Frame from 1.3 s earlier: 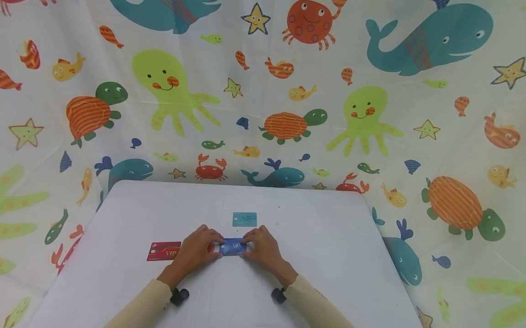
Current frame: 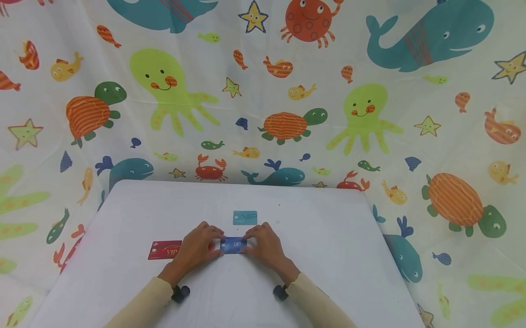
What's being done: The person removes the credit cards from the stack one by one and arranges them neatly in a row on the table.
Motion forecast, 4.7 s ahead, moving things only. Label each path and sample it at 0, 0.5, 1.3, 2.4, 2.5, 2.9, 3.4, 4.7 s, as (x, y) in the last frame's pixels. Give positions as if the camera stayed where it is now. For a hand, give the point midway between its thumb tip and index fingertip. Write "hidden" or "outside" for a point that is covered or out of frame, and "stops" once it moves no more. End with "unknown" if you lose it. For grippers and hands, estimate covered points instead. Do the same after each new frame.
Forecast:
left hand: (220, 246) (222, 239) (227, 229) (232, 223) stops
right hand: (236, 244) (238, 239) (245, 228) (248, 222) stops

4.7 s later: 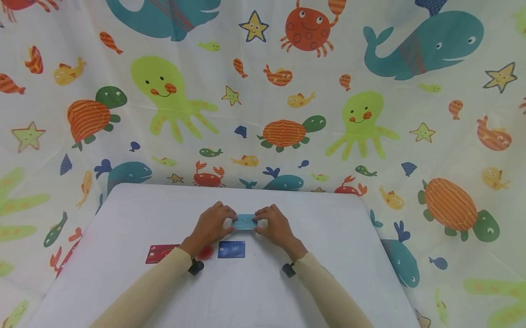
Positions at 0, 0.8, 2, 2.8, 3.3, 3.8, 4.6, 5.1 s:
teal card: (245, 221) (248, 226) (257, 240) (261, 247) (263, 248) stops
left hand: (232, 225) (236, 230) (244, 244) (248, 250) (250, 252) (252, 252) (253, 253) (252, 248)
right hand: (248, 225) (252, 230) (261, 244) (264, 251) (267, 253) (268, 252) (268, 253) (265, 247)

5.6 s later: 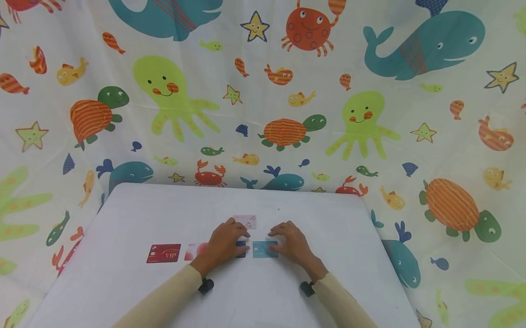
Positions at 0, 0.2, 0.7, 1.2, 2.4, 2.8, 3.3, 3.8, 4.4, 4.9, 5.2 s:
left hand: (246, 243) (243, 241) (238, 237) (234, 233) (231, 227) stops
right hand: (263, 241) (261, 241) (258, 236) (256, 233) (251, 226) stops

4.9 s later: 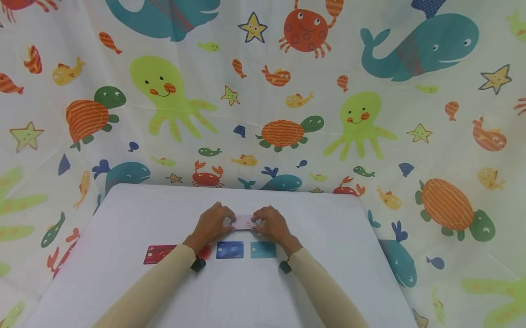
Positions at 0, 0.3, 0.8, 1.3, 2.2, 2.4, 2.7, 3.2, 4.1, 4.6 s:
pale pink patterned card: (243, 222) (244, 223) (246, 224) (250, 226) (254, 229) (255, 229) (256, 229) (260, 230) (267, 234) (270, 236)
left hand: (231, 225) (232, 226) (233, 228) (236, 230) (241, 232) (242, 231) (243, 232) (248, 233) (256, 236) (258, 239)
right hand: (246, 223) (247, 225) (249, 227) (252, 230) (257, 232) (258, 232) (259, 232) (263, 234) (270, 237) (273, 239)

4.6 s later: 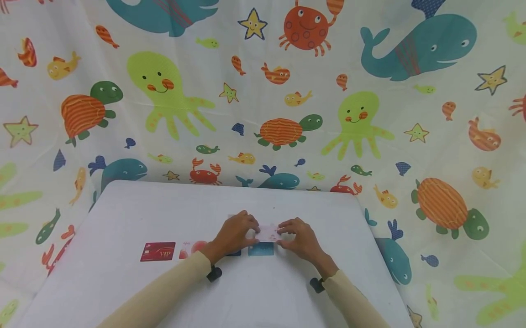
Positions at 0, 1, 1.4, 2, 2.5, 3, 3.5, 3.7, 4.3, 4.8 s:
pale pink patterned card: (268, 234) (273, 237) (275, 238) (279, 240) (281, 242) (284, 243) (286, 244) stops
left hand: (256, 237) (261, 240) (263, 241) (266, 244) (269, 246) (272, 247) (275, 247) stops
right hand: (271, 237) (276, 241) (278, 242) (281, 244) (285, 246) (287, 248) stops

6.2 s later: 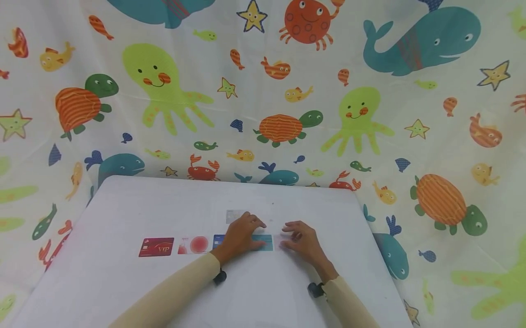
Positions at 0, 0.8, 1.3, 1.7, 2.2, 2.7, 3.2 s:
left hand: (262, 235) (251, 229) (245, 228) (237, 225) (231, 222) stops
right hand: (277, 236) (267, 229) (262, 227) (258, 225) (252, 222) (247, 221) (243, 219)

